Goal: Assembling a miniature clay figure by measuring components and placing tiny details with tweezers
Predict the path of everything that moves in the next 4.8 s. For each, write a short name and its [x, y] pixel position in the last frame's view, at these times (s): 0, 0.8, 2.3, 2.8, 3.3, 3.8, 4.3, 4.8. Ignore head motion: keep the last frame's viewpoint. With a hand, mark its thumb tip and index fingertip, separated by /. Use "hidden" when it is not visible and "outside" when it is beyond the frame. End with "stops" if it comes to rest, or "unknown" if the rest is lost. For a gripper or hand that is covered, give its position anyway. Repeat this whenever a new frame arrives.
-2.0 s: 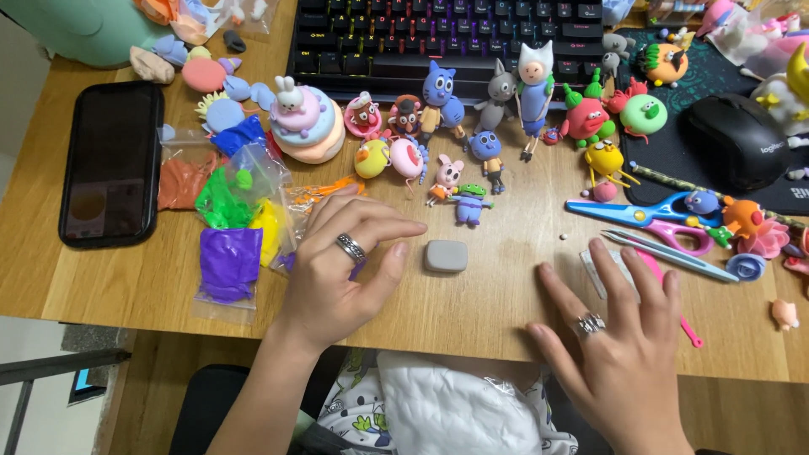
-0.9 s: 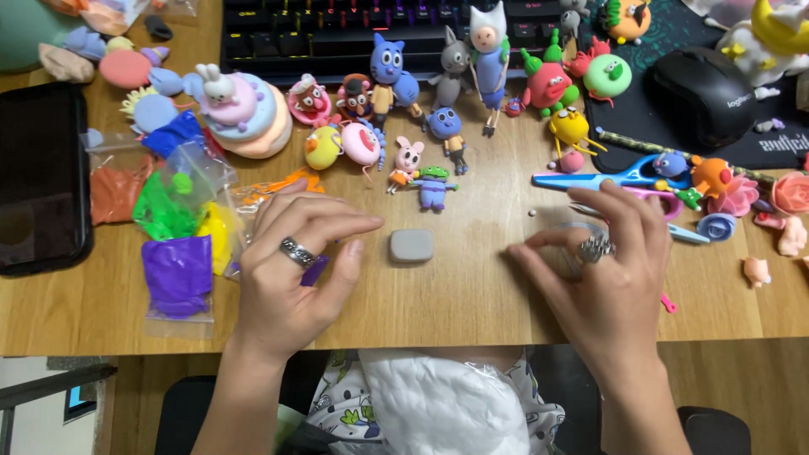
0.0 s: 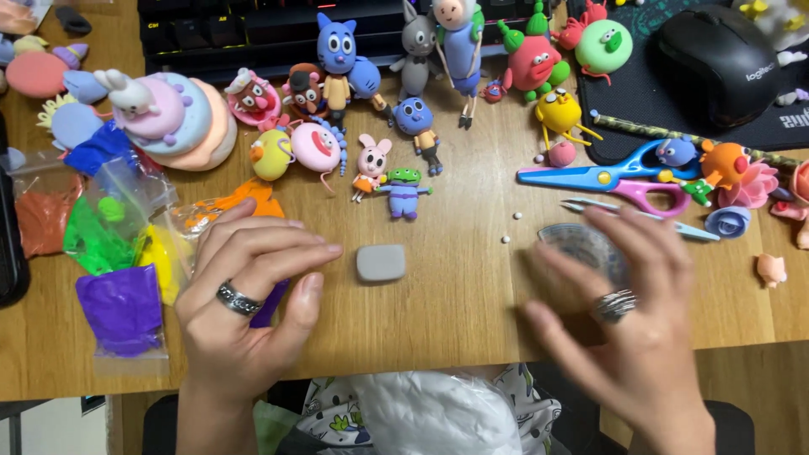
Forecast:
left hand: [314, 268]/[331, 253] [309, 275]/[331, 259] [306, 289]/[323, 275] [303, 286]/[327, 271] [310, 283]/[332, 269] [315, 284]/[336, 270] stops
right hand: [526, 300]/[540, 244] [487, 343]/[493, 251] [508, 315]/[512, 259] [489, 320]/[501, 246] [529, 303]/[537, 239] [513, 287]/[530, 216] [521, 268]/[528, 227] [528, 221]/[545, 227]

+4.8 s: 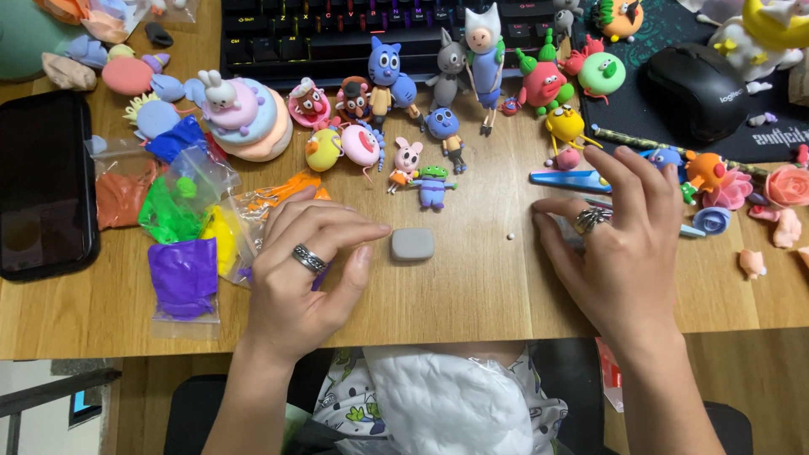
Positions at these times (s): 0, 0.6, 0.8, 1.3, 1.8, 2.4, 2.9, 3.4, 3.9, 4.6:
clear plastic protractor: [575, 234] [575, 234] [575, 234] [575, 234] [575, 234] [577, 296] [578, 310] stops
left hand: [366, 243]/[383, 233] [367, 240]/[383, 232] [367, 241]/[383, 231] [369, 239]/[385, 230] [366, 239]/[382, 231] [366, 237]/[379, 230] [361, 233]/[377, 230] [448, 258]/[461, 241] [544, 298]/[533, 218] [545, 293]/[525, 220]
right hand: [540, 208]/[554, 213] [536, 221]/[535, 197] [537, 236]/[531, 204] [525, 261]/[527, 209] [587, 253]/[579, 216] [587, 334]/[591, 305] [577, 339]/[594, 314] [572, 338]/[593, 282] [568, 341]/[588, 286] [572, 341]/[590, 289]

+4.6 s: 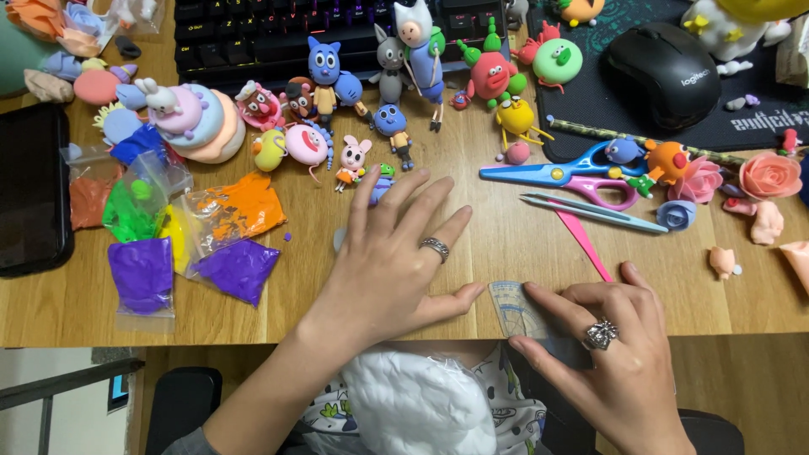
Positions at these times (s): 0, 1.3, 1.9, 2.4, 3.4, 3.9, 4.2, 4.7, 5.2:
clear plastic protractor: [523, 312] [515, 301] [502, 305] [509, 309] [518, 314] [499, 306] [480, 324] [487, 328] [459, 291]
left hand: [482, 289]/[464, 214] [492, 341]/[497, 302] [471, 350]/[484, 317] [475, 351]/[489, 318] [471, 353]/[494, 315] [462, 350]/[484, 312] [458, 330]/[461, 323] [460, 341]/[449, 333] [435, 289]/[443, 268]
right hand: [517, 340]/[533, 285] [533, 342]/[533, 311] [481, 352]/[506, 256] [484, 354]/[513, 263] [486, 357]/[520, 263] [472, 354]/[508, 265] [466, 371]/[488, 284] [506, 316]/[522, 362] [462, 363]/[501, 257]

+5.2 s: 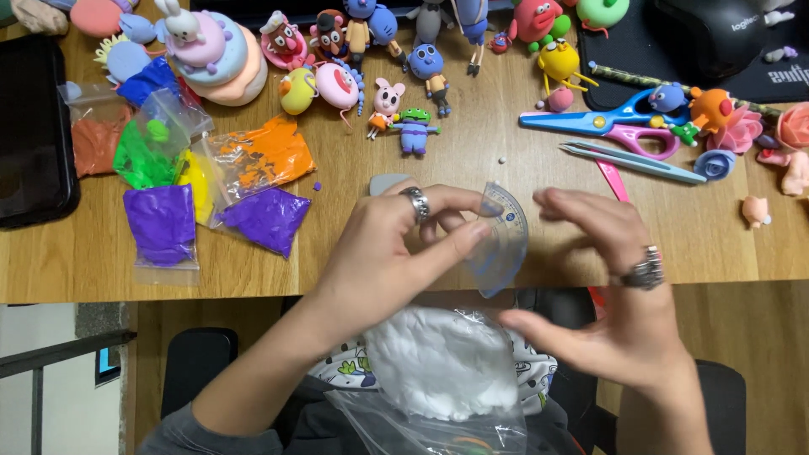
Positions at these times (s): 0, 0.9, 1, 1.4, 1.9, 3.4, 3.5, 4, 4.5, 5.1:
clear plastic protractor: [501, 240] [528, 138] [525, 139] [513, 157] [507, 161] [506, 161] [506, 161] [509, 160] [508, 156] [503, 161]
left hand: [484, 235]/[489, 215] [525, 108]/[535, 115] [524, 113]/[531, 118] [515, 133]/[507, 131] [483, 178]/[467, 151] [492, 185]/[475, 156] [491, 189]/[481, 156] [496, 191]/[495, 146] [497, 190]/[493, 145] [494, 194]/[496, 139]
right hand: [507, 311]/[555, 200] [484, 202]/[553, 54] [482, 203]/[551, 58] [477, 208]/[532, 97] [482, 206]/[510, 107] [485, 205]/[505, 109] [484, 205]/[504, 108] [485, 210]/[506, 108] [505, 206]/[519, 146] [504, 219]/[514, 163]

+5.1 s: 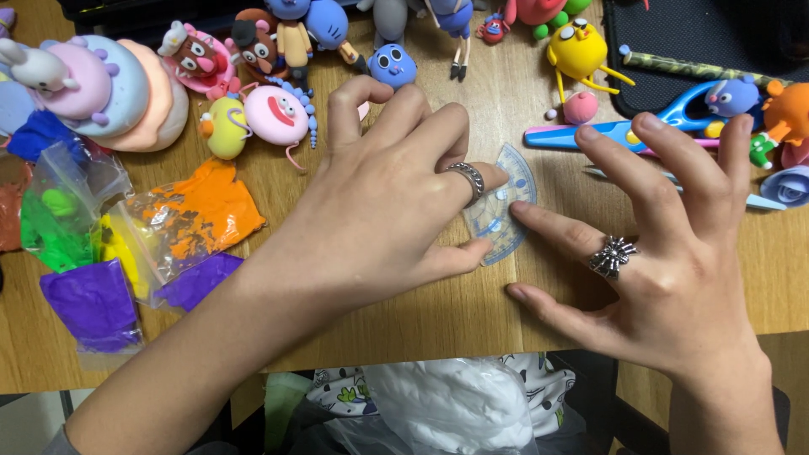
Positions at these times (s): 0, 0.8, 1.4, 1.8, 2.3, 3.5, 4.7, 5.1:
clear plastic protractor: [502, 205] [502, 205] [503, 206] [505, 203] [505, 208] [506, 211] [516, 392] [612, 283]
left hand: [491, 247]/[490, 176] [491, 247]/[498, 176] [492, 246]/[499, 178] [498, 265]/[505, 168] [485, 246]/[492, 161] [486, 247]/[503, 152] [529, 414]/[508, 290] [410, 330]/[367, 252]
right hand: [505, 280]/[515, 210] [505, 283]/[516, 211] [504, 281]/[516, 211] [512, 283]/[540, 198] [519, 274]/[526, 216] [520, 278]/[536, 212] [570, 376]/[634, 288] [608, 292]/[634, 231]

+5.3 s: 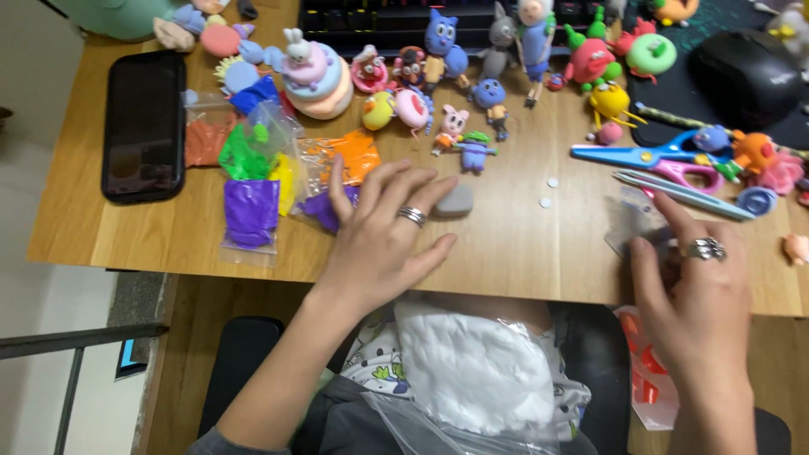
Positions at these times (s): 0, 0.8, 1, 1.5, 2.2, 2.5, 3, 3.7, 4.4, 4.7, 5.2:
clear plastic protractor: [636, 225] [643, 197] stops
gray clay block: [454, 201] [486, 216] [503, 221] [497, 211] [493, 211] [493, 211] [493, 211] [493, 211] [499, 215] [506, 212] [505, 209]
left hand: [453, 239]/[451, 182] [480, 239]/[489, 188] [494, 236]/[504, 195] [485, 227]/[500, 189] [486, 227]/[491, 177] [489, 231]/[493, 178] [489, 232]/[492, 181] [497, 240]/[494, 181] [512, 234]/[511, 197] [519, 231]/[519, 193] [517, 232]/[521, 185]
right hand: [639, 245]/[657, 198] [638, 255]/[641, 234] [659, 253]/[660, 236] [586, 242]/[602, 193] [528, 249]/[538, 166] [528, 250]/[541, 165] [575, 245]/[591, 183] [532, 241]/[548, 166] [535, 239]/[570, 156] [534, 239]/[566, 160] [574, 226]/[596, 179]

